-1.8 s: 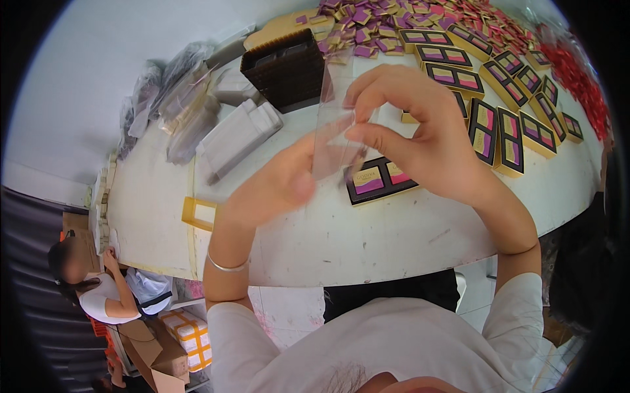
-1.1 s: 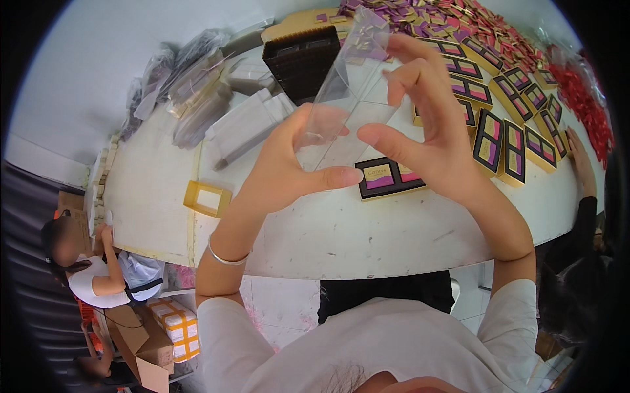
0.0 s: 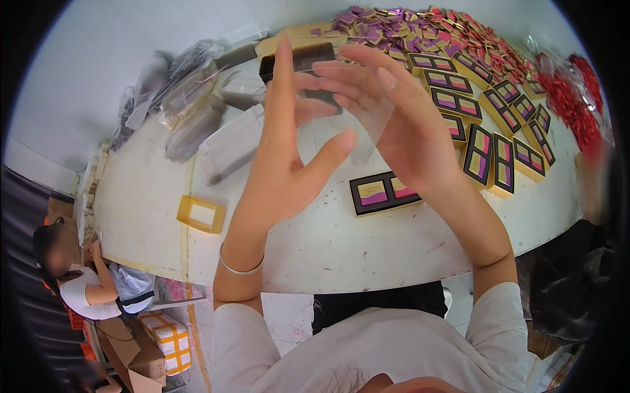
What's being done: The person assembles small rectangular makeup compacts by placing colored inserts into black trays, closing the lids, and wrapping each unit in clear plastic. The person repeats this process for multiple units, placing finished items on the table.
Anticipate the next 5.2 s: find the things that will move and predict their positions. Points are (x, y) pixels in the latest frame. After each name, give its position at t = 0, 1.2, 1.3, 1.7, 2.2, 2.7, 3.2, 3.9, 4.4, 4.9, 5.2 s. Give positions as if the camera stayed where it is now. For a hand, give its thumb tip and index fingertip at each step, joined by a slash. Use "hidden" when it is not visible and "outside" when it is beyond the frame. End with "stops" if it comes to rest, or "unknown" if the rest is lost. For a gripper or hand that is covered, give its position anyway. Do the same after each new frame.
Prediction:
clear plastic sleeve: (352, 110) (359, 135) (358, 135) (345, 136) (340, 139) (333, 144) (334, 138) (333, 152) (331, 141) (337, 113) (319, 148)
left hand: (352, 132)/(296, 51) (368, 156)/(350, 126) (359, 148)/(341, 120) (350, 139)/(326, 85) (341, 140)/(330, 93) (319, 130)/(303, 89) (330, 129)/(311, 90) (315, 136)/(304, 102) (309, 112)/(300, 97) (325, 148)/(264, 65) (295, 174)/(251, 91)
right hand: (385, 73)/(343, 48) (402, 114)/(375, 134) (386, 119)/(358, 122) (362, 119)/(336, 88) (366, 110)/(344, 87) (358, 139)/(332, 84) (361, 126)/(347, 87) (371, 142)/(342, 116) (350, 120)/(336, 94) (333, 149)/(321, 101) (357, 179)/(345, 102)

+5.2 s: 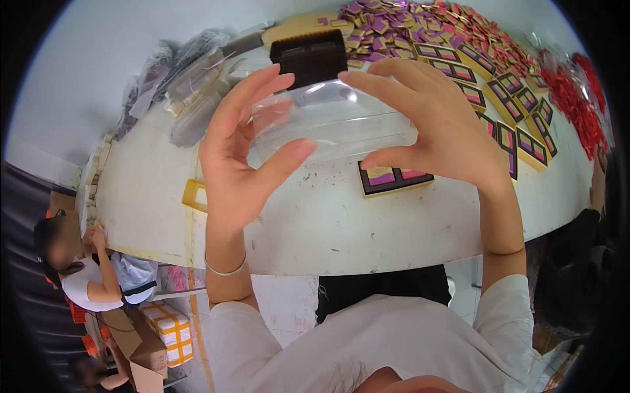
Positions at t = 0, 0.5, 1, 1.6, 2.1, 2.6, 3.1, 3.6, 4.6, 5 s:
clear plastic sleeve: (333, 123) (281, 103) (305, 158) (308, 161) (317, 180) (317, 171) (310, 184) (306, 180) (313, 170) (319, 168)
gold box with purple and pink inserts: (396, 176) (396, 176) (405, 159) (412, 155) (430, 175) (423, 165) (414, 184) (408, 182) (423, 166) (415, 169)
left hand: (309, 146)/(268, 66) (239, 126)/(231, 98) (269, 186)/(250, 146) (290, 197)/(260, 139) (288, 219)/(267, 147) (296, 216)/(276, 145) (284, 224)/(267, 152) (279, 221)/(264, 154) (296, 203)/(278, 147) (297, 194)/(292, 157)
right hand: (369, 155)/(358, 81) (410, 152)/(413, 68) (425, 191)/(416, 145) (433, 196)/(429, 140) (457, 217)/(443, 155) (450, 203)/(442, 144) (442, 219)/(440, 151) (437, 215)/(437, 144) (450, 205)/(452, 150) (449, 195)/(439, 156)

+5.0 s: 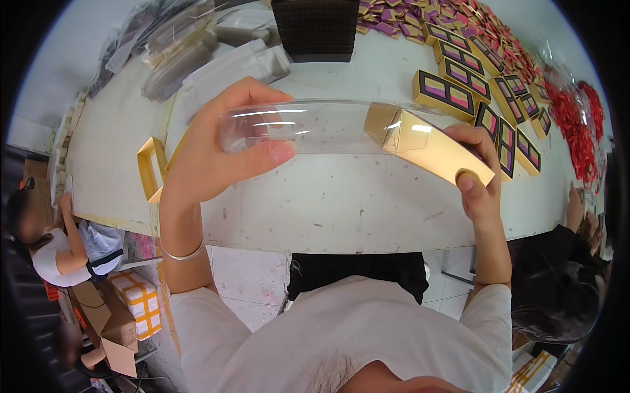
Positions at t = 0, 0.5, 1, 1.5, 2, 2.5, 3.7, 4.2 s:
clear plastic sleeve: (315, 128) (295, 153) (261, 156) (191, 182) (161, 189) (214, 176) (368, 154) (368, 158)
gold box with purple and pink inserts: (429, 144) (424, 166) (390, 188) (309, 220) (317, 210) (261, 216) (370, 157) (369, 156)
left hand: (285, 156)/(282, 112) (254, 179)/(267, 120) (200, 180)/(220, 83) (127, 183)/(145, 115) (117, 193)/(126, 113) (153, 187)/(172, 97) (361, 153)/(362, 130) (370, 171)/(369, 152)
right hand: (459, 179)/(447, 136) (449, 209)/(444, 153) (402, 244)/(421, 180) (320, 256)/(337, 219) (323, 262)/(352, 212) (311, 294)/(352, 216) (407, 153)/(368, 124) (401, 158)/(379, 160)

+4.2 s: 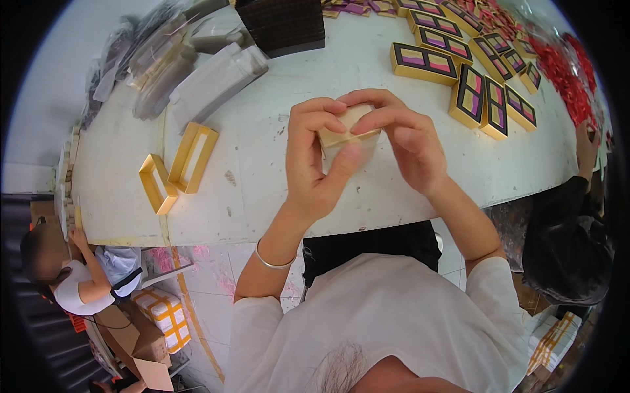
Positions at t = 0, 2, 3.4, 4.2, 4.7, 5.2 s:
open gold box base: (193, 157) (194, 157) (359, 149) (362, 128) (383, 139) (375, 144)
open gold box base: (157, 184) (157, 184) (239, 142) (232, 148) stops
black plastic tray: hidden hidden hidden (394, 53) (383, 135) (376, 142)
left hand: (354, 147)/(350, 129) (206, 184)/(183, 163) (252, 178)/(233, 125) (340, 155)/(335, 94) (357, 165)/(361, 111) (352, 167)/(362, 115)

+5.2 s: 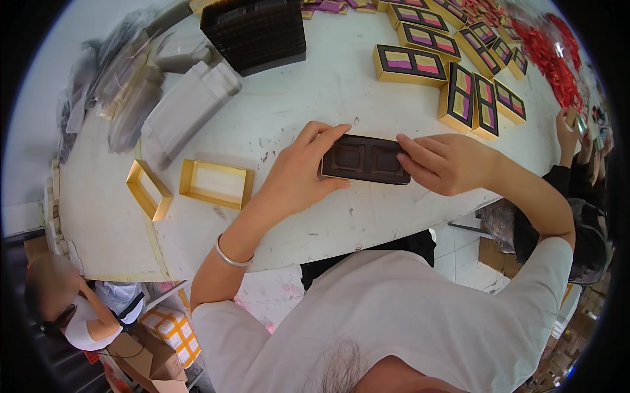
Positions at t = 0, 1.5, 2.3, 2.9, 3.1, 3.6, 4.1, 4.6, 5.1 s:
open gold box base: (364, 162) (371, 150) stops
open gold box base: (217, 184) (334, 95) (335, 118) (324, 118) (330, 110) stops
open gold box base: (149, 190) (149, 190) (149, 190) (149, 190) (149, 190) (139, 179) (204, 237) (368, 202) (395, 199)
black plastic tray: (365, 160) (372, 149) stops
black plastic tray: hidden (385, 45) (335, 114) (324, 113) (330, 105) stops
black plastic tray: hidden hidden hidden hidden hidden hidden (250, 10) (396, 50) (395, 197)
left hand: (342, 185)/(347, 131) (324, 124)/(315, 69) (317, 142)/(320, 87) (309, 137)/(310, 88) (316, 137)/(313, 87) (164, 164)/(134, 160) (211, 261)/(189, 217) (347, 232)/(354, 176) (367, 221)/(381, 173)
right hand: (416, 168)/(410, 154) (403, 9)/(393, 5) (389, 116)/(369, 107) (376, 126)/(354, 108) (373, 121)/(362, 102) (365, 115)/(357, 95) (281, 16)/(286, 9) (451, 23)/(435, 25) (423, 159)/(421, 167)

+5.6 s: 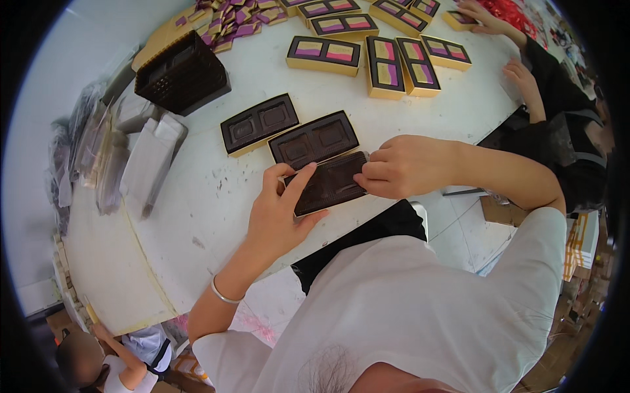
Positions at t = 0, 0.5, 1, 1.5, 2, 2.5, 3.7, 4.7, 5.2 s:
open gold box base: (260, 126) (260, 126) (260, 126) (260, 126) (260, 126) (288, 98) (298, 105) (288, 95) (289, 99)
open gold box base: (329, 185) (329, 186) (327, 188) (336, 171) stops
black plastic tray: (260, 123) (260, 123) (260, 123) (260, 123) (260, 123) (287, 96) (298, 103) (287, 93) (288, 98)
black plastic tray: (329, 183) (329, 184) (327, 187) (336, 170) stops
purple and gold square insert: hidden hidden hidden hidden hidden (287, 90) (287, 112) (277, 105) (277, 107)
purple and gold square insert: hidden hidden hidden hidden hidden (254, 26) (250, 29) (279, 127) (295, 135)
left hand: (324, 212)/(316, 165) (319, 214)/(316, 166) (314, 214)/(313, 168) (333, 209)/(317, 157) (301, 136)/(278, 98) (275, 109)/(255, 78) (269, 111)/(265, 100) (275, 123)/(266, 108) (312, 183)/(306, 151)
right hand: (385, 184)/(362, 178) (384, 187)/(359, 182) (380, 176)/(371, 169) (347, 117)/(349, 115) (259, 31)/(260, 28) (284, 75)/(273, 74) (266, 41)/(262, 35) (312, 121)/(290, 121) (309, 135)/(304, 129)

